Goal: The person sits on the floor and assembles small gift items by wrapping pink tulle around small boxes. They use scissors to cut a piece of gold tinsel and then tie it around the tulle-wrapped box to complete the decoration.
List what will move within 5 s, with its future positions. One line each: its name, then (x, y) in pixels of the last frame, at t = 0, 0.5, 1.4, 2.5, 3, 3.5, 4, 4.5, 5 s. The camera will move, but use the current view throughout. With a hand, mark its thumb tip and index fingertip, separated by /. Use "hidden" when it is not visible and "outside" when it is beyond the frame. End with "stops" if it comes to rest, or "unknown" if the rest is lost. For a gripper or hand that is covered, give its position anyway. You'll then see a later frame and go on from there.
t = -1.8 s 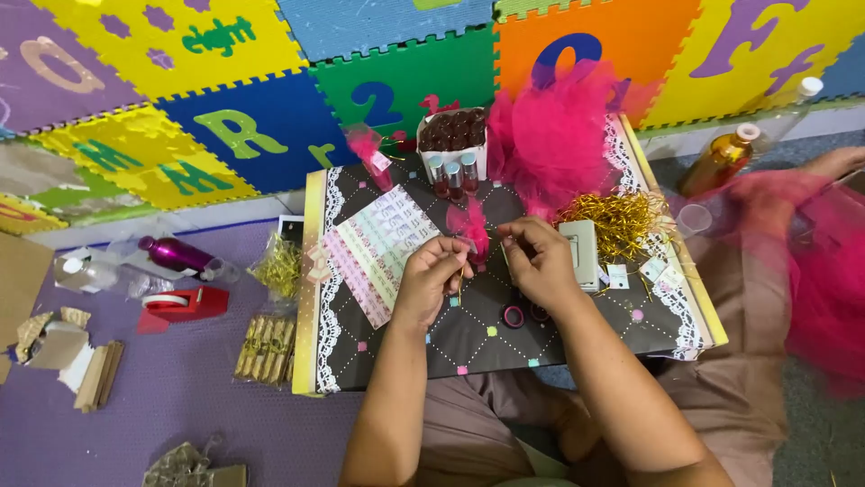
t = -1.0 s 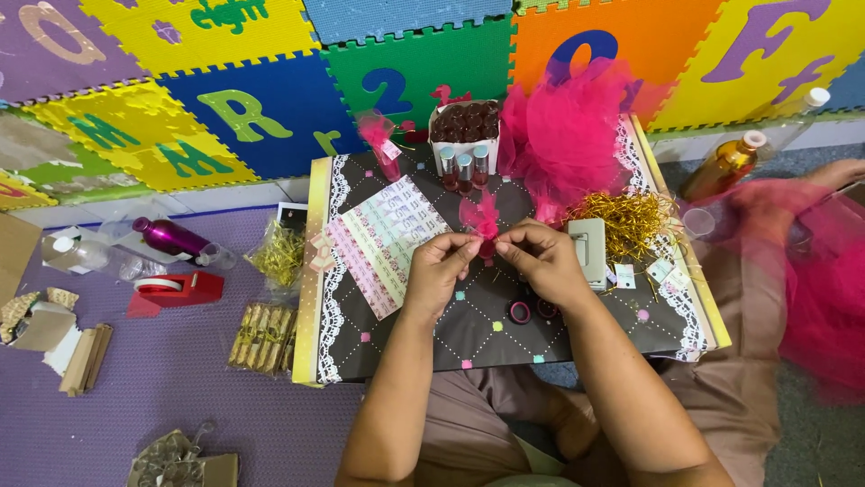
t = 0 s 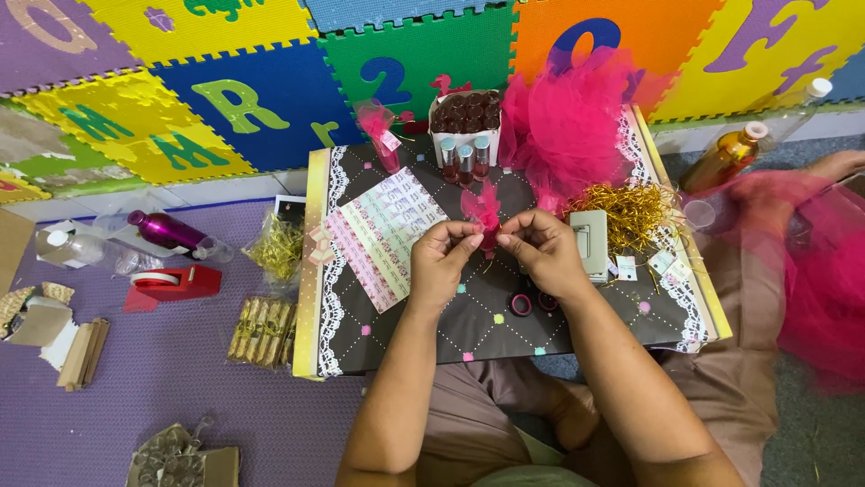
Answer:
left hand: (483, 237)/(479, 227) (480, 236)/(475, 218) (488, 236)/(489, 232) (490, 234)/(498, 234) (489, 233)/(497, 233) (492, 231)/(503, 230) (492, 233)/(507, 236) (496, 234)/(483, 225) (498, 232)/(485, 226)
right hand: (502, 239)/(506, 228) (503, 236)/(504, 216) (496, 237)/(496, 234) (503, 228)/(501, 230) (502, 232)/(500, 231) (508, 227)/(508, 221) (506, 226)/(503, 231) (514, 229)/(501, 233) (522, 230)/(500, 230)

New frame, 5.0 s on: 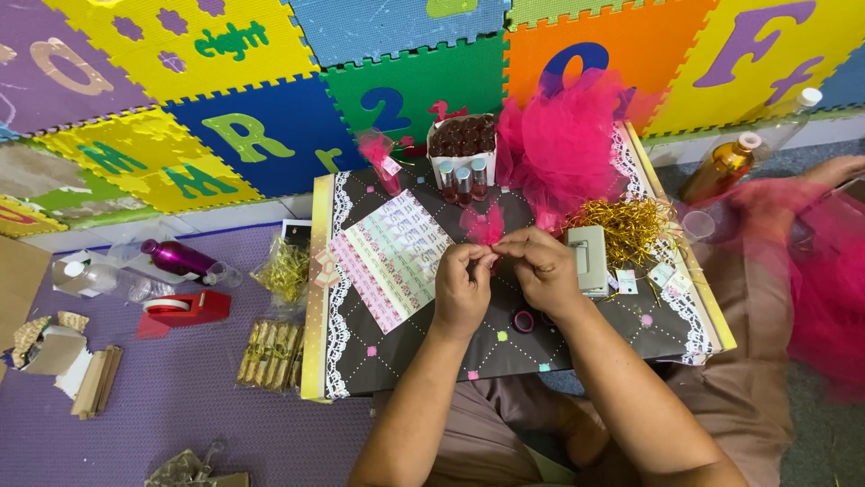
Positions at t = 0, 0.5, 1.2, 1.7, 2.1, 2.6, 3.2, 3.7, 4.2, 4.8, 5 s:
left hand: (495, 254)/(482, 248) (490, 251)/(499, 251) (484, 251)/(499, 253) (485, 252)/(499, 256) (487, 250)/(498, 258) (490, 248)/(501, 257) (499, 249)/(502, 253) (493, 252)/(489, 249) (489, 251)/(485, 244) (485, 248)/(481, 228) (486, 249)/(483, 226)
right hand: (519, 251)/(497, 251) (507, 251)/(513, 238) (507, 250)/(511, 250) (514, 246)/(512, 257) (512, 248)/(510, 258) (507, 254)/(508, 245) (511, 249)/(522, 242) (510, 247)/(527, 249) (508, 247)/(526, 246) (498, 249)/(512, 265) (502, 268)/(503, 270)

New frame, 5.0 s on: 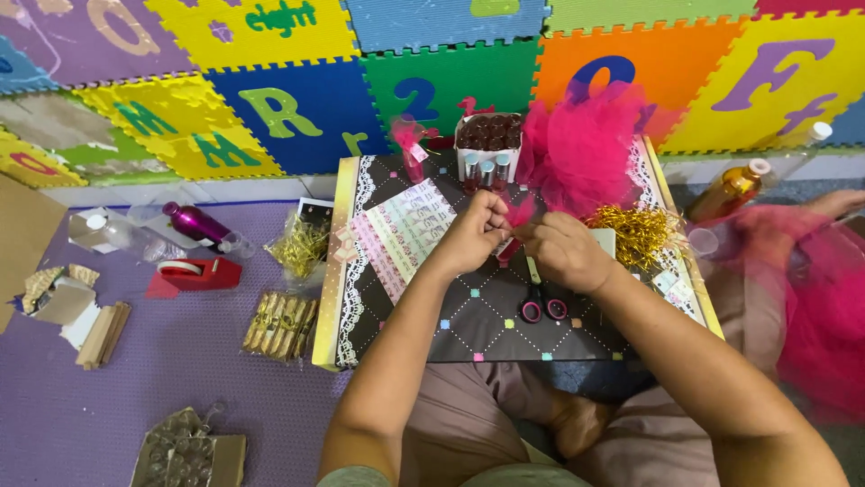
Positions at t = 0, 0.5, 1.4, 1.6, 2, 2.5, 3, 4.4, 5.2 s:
left hand: (505, 234)/(505, 212) (507, 233)/(506, 210) (510, 231)/(504, 207) (510, 230)/(503, 209) (507, 234)/(496, 210) (510, 238)/(492, 212) (512, 239)/(488, 216) (510, 234)/(484, 215) (510, 240)/(493, 214)
right hand: (527, 245)/(527, 248) (519, 253)/(521, 252) (530, 242)/(523, 240) (522, 230)/(529, 241) stops

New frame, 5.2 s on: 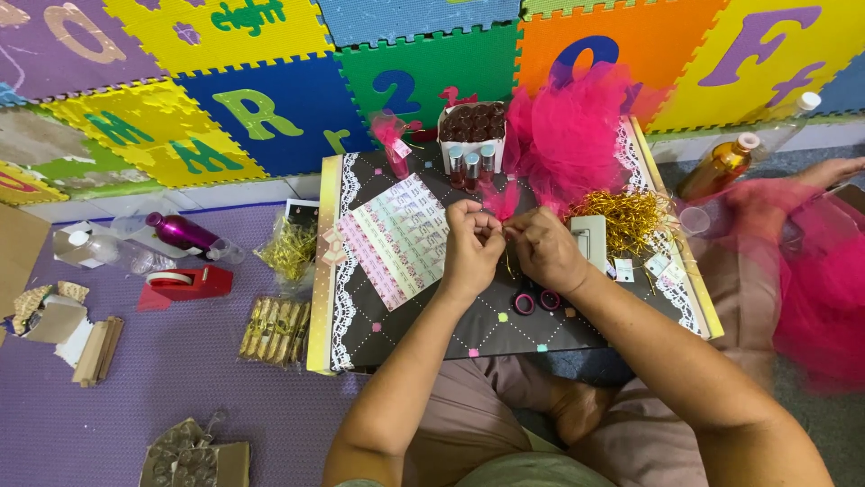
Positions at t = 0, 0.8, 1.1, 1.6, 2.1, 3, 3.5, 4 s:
right hand: (508, 227)/(522, 238) (510, 226)/(528, 227) (510, 229)/(528, 224) (511, 225)/(517, 225) (513, 229)/(515, 230) (524, 230)/(523, 231) (526, 229)/(525, 235) (533, 228)/(530, 233)

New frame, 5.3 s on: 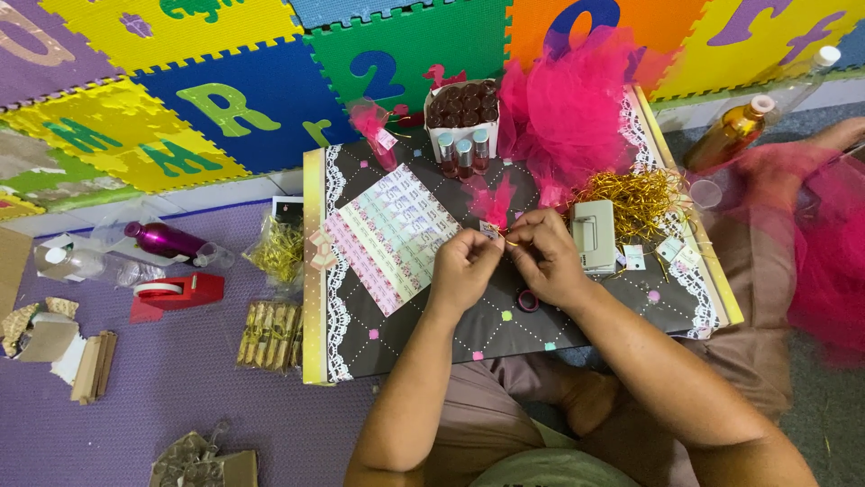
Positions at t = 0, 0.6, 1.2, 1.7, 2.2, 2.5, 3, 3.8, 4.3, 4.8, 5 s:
left hand: (501, 246)/(497, 254) (497, 257)/(502, 259) (503, 259)/(503, 248) (505, 262)/(507, 248) (491, 251)/(497, 244) (504, 248)/(506, 234) (500, 247)/(503, 243) (495, 241)/(495, 237) (498, 236)/(497, 235) (505, 245)/(503, 243) (508, 251)/(507, 248)
right hand: (510, 245)/(509, 241) (524, 232)/(522, 222) (508, 241)/(509, 236) (508, 243)/(509, 242) (511, 241)/(510, 239) (508, 243)/(508, 240) (513, 239)/(514, 236) (512, 243)/(512, 244) (510, 243)/(510, 238) (519, 237)/(499, 237) (508, 238)/(498, 239)

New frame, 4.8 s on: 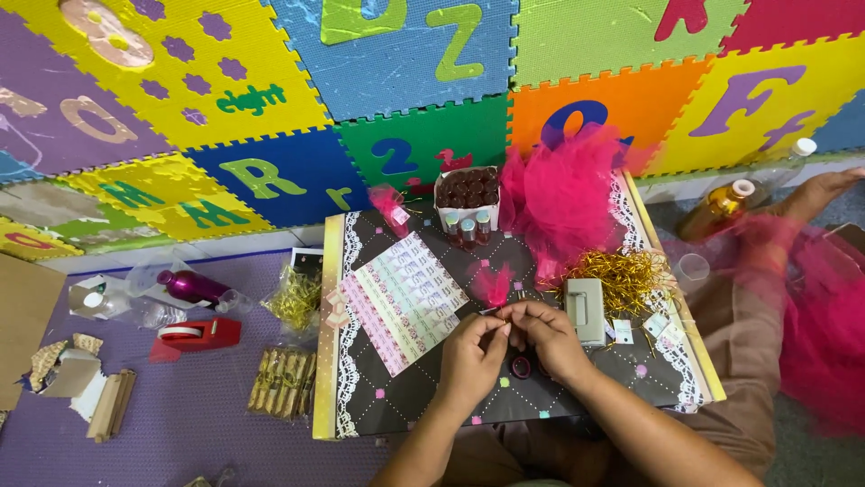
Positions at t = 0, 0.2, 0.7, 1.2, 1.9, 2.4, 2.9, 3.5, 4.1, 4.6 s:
left hand: (505, 333)/(504, 330) (508, 339)/(507, 336) (485, 323)/(499, 324) (490, 318)/(490, 317) (494, 313)/(493, 314) (487, 312)/(482, 311) (484, 311)/(488, 314) (480, 305)/(482, 304) (482, 312)/(485, 312) (485, 314)/(486, 309)

